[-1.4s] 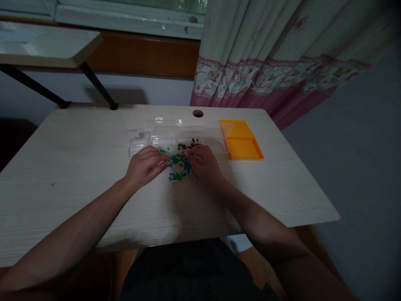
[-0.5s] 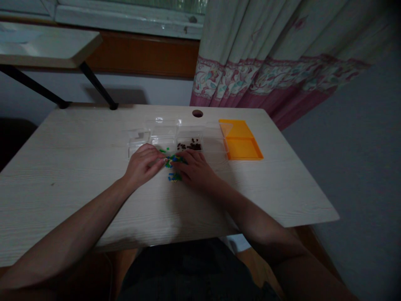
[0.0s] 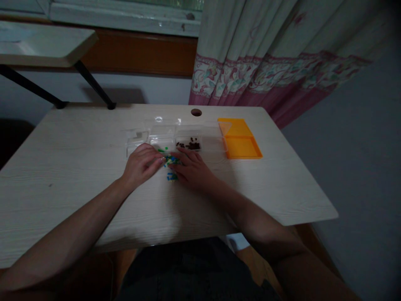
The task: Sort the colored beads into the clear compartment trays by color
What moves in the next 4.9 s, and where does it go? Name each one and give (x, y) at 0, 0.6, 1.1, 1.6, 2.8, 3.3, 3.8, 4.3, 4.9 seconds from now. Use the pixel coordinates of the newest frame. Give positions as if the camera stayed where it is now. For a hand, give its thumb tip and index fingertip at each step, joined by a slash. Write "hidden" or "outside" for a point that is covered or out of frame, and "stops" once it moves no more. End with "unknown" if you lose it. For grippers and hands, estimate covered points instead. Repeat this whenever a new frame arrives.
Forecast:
small pale bead: hidden (165, 159) (156, 149) hidden hidden hidden hidden hidden hidden
small pale bead: hidden hidden hidden hidden (173, 160) (171, 160) (168, 160) (163, 152) (163, 152)
left hand: (164, 160)/(165, 160) (164, 160)/(165, 161) (158, 149)/(157, 148) (151, 147)/(155, 143) (169, 168)/(173, 160) (168, 167)/(172, 160) (167, 164)/(171, 159) (162, 156)/(164, 152) (163, 156)/(164, 152)
right hand: (176, 173)/(169, 168) (177, 171)/(174, 167) (178, 165)/(174, 164) (178, 165)/(174, 164) (176, 164)/(172, 162) (177, 164)/(171, 163) (182, 159)/(176, 159) (190, 156)/(184, 152) (184, 162)/(180, 160)

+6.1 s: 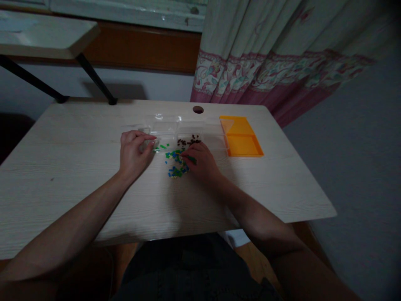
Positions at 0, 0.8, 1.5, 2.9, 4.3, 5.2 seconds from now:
small pale bead: hidden (174, 159) (173, 158) (166, 151) (157, 145) hidden
left hand: (155, 142)/(154, 138) (172, 167)/(176, 156) (170, 164)/(172, 157) (167, 154)/(166, 151) (156, 145)/(155, 141) (171, 164)/(177, 156)
right hand: (182, 157)/(180, 157) (175, 162)/(174, 162) (177, 162)/(172, 161) (181, 163)/(180, 159) (181, 161)/(180, 160) (180, 159)/(177, 159)

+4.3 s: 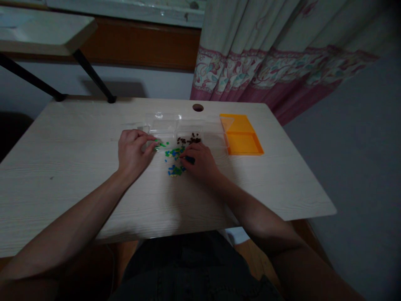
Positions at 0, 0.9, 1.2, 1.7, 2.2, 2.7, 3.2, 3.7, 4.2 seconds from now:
small pale bead: hidden (175, 157) (175, 158) (173, 157) (172, 157) (171, 156) (166, 149) (163, 146) (163, 146)
left hand: (156, 143)/(155, 139) (171, 163)/(176, 155) (171, 163)/(175, 156) (171, 163)/(174, 158) (169, 161)/(175, 155) (169, 160)/(176, 153) (165, 153)/(168, 147) (163, 148)/(164, 144) (162, 149)/(164, 144)
right hand: (181, 159)/(180, 158) (180, 158)/(176, 157) (177, 160)/(175, 159) (176, 160)/(173, 160) (178, 162)/(172, 160) (177, 162)/(172, 159) (187, 152)/(180, 148) (181, 158)/(180, 154) (180, 161)/(177, 156)

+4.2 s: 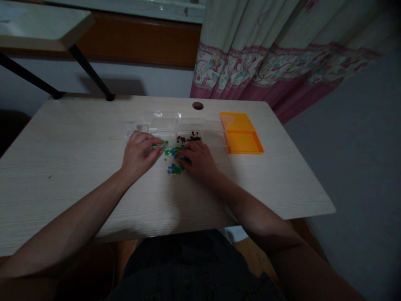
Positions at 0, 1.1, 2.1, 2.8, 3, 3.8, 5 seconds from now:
small pale bead: hidden hidden (177, 156) (174, 157) (174, 158) (173, 158) (161, 144)
left hand: (162, 147)/(163, 143) (162, 147)/(163, 143) (159, 148)/(166, 140) (170, 161)/(174, 155) (170, 162)/(173, 157) (170, 163)/(172, 159) (160, 146)/(162, 143)
right hand: (180, 160)/(177, 155) (179, 161)/(179, 160) (179, 157)/(178, 156) (178, 157)/(177, 157) (177, 158)/(177, 157) (176, 160)/(175, 159) (187, 153)/(180, 148)

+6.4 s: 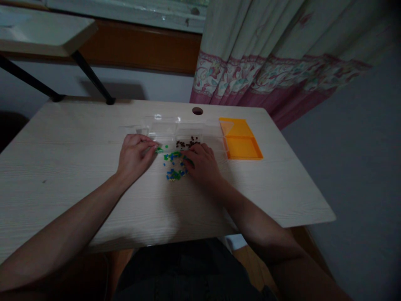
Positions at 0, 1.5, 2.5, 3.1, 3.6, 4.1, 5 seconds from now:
small pale bead: hidden hidden (172, 165) (170, 161) (156, 146) hidden hidden
left hand: (156, 148)/(157, 146) (158, 150)/(160, 148) (169, 169)/(172, 167) (169, 165)/(171, 162) (156, 148)/(155, 146) (155, 146)/(154, 145) (154, 145)/(154, 144)
right hand: (185, 160)/(181, 153) (183, 160)/(184, 160) (173, 166)/(173, 166) (176, 164)/(172, 162) (179, 160)/(176, 159) (181, 158)/(177, 158) (178, 182)/(179, 176)

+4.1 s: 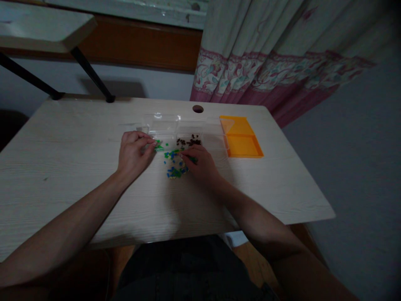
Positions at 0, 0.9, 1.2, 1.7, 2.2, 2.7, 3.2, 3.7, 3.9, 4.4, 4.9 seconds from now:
small pale bead: hidden hidden hidden hidden hidden hidden (175, 164) (175, 158) (174, 157) (168, 154) (156, 144)
left hand: (155, 144)/(155, 143) (155, 143)/(154, 142) (160, 148)/(161, 147) (163, 150)/(164, 149) (164, 153)/(166, 151) (165, 153)/(167, 152) (166, 155)/(168, 153) (170, 162)/(175, 156) (170, 162)/(173, 157) (166, 156)/(168, 153) (155, 145)/(155, 143)
right hand: (181, 156)/(178, 156) (178, 179)/(180, 174) (180, 173)/(178, 170) (184, 161)/(182, 161) (177, 168)/(175, 165) (175, 168)/(173, 166) (175, 167)/(173, 166) (178, 159)/(176, 158) stops

